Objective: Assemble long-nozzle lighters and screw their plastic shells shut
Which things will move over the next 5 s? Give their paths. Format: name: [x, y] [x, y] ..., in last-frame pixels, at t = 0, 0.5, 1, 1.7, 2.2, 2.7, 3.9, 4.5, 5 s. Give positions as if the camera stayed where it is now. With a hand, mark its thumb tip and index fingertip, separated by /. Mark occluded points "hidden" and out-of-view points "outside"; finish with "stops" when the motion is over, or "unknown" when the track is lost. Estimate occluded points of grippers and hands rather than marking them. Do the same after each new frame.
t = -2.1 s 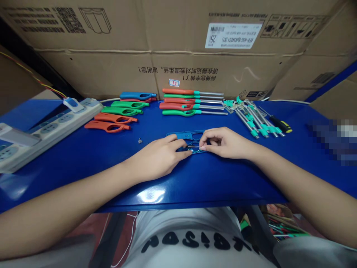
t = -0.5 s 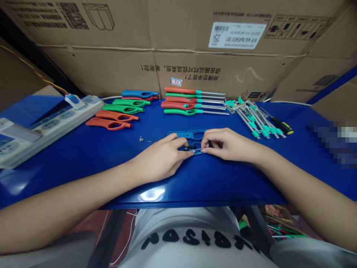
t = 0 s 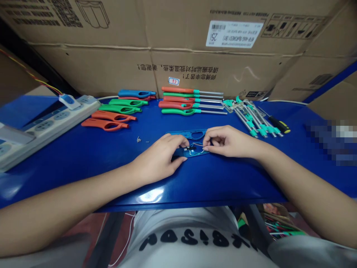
right hand: [205, 150]/[206, 149] [212, 149]/[206, 148] [213, 151]/[209, 153] [205, 153]/[203, 152] [205, 146]/[202, 147] [203, 152]/[209, 149] [206, 150]/[206, 151] [205, 154]/[206, 153] [204, 151]/[204, 152]

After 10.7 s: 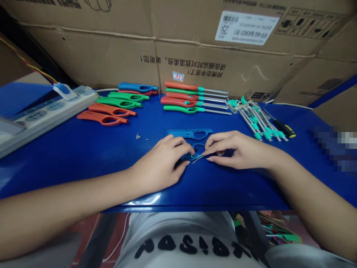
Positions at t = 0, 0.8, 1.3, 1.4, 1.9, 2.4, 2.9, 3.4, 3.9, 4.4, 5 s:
metal nozzle tube with green collar and wires: [218, 152] [235, 143] [246, 152] stops
small green plastic trigger: hidden hidden hidden hidden hidden [250, 111] [221, 131] [225, 134] [221, 132] [200, 147] [195, 149]
left hand: [186, 160]/[194, 156] [188, 159]/[195, 150] [187, 157]/[198, 149] [187, 158]/[196, 149] [185, 157]/[194, 147] [187, 157]/[196, 150] [188, 157]/[197, 150] [189, 155]/[197, 149] [190, 157]/[195, 147] [189, 157]/[191, 149] [189, 157]/[190, 149]
right hand: [212, 161]/[202, 159] [214, 145]/[204, 142] [255, 106]/[251, 102] [272, 99]/[267, 95] [255, 121]/[252, 117] [249, 113]/[251, 114] [228, 133]/[217, 128] [224, 123]/[226, 132] [224, 136]/[228, 137] [210, 150]/[208, 151] [205, 151]/[205, 154]

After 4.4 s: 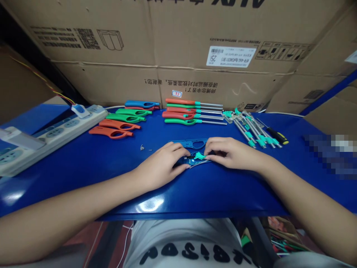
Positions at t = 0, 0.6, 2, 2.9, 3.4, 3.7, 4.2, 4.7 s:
left hand: [189, 166]/[191, 158] [189, 165]/[190, 158] [189, 165]/[193, 155] [190, 169]/[197, 155] [185, 166]/[199, 157] [187, 165]/[190, 154] [183, 165]/[190, 156] [188, 162]/[195, 150]
right hand: [208, 158]/[206, 159] [203, 159]/[204, 162] [204, 162]/[204, 165] [224, 132]/[216, 129] [259, 114]/[255, 110] [241, 123]/[233, 116] [241, 125]/[235, 119] [244, 117]/[241, 120]

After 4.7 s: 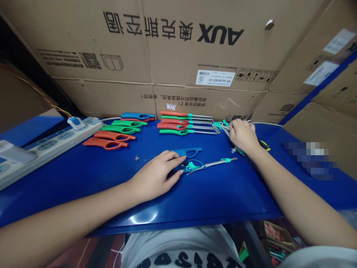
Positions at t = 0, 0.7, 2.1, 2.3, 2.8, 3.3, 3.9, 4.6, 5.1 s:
clear gas tank with white valve: hidden [236, 142] [184, 159] [184, 163] [184, 165] [180, 157] [178, 157] [183, 162] [183, 162]
left hand: [182, 170]/[188, 159] [182, 170]/[188, 162] [185, 162]/[188, 160] [187, 166]/[190, 168] [187, 161]/[186, 173] [182, 156]/[178, 163] [182, 158]/[178, 164] [187, 161]/[184, 169] [186, 162]/[185, 168]
right hand: [231, 128]/[229, 130] [230, 149]/[234, 149] [196, 162]/[198, 160] [195, 167]/[196, 163] [198, 167]/[193, 168] [194, 174]/[192, 170] [191, 162]/[195, 162] [195, 163]/[195, 166] [195, 163]/[195, 166]

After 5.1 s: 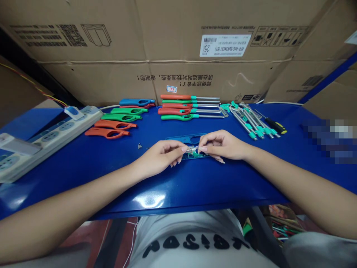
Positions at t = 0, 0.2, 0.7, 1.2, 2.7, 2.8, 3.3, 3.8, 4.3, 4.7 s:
left hand: [190, 149]/[189, 155] [191, 149]/[190, 156] [191, 150]/[189, 158] [191, 149]/[188, 158] [192, 148]/[184, 162] [193, 148]/[185, 163] [194, 147]/[184, 163] [192, 148]/[183, 162] [194, 150]/[186, 165] [190, 150]/[187, 152]
right hand: [200, 150]/[200, 153] [200, 151]/[200, 153] [198, 152]/[199, 154] [197, 147]/[202, 152] [194, 146]/[199, 151] [194, 147]/[200, 152] [195, 143]/[200, 150] [194, 144]/[199, 148] stops

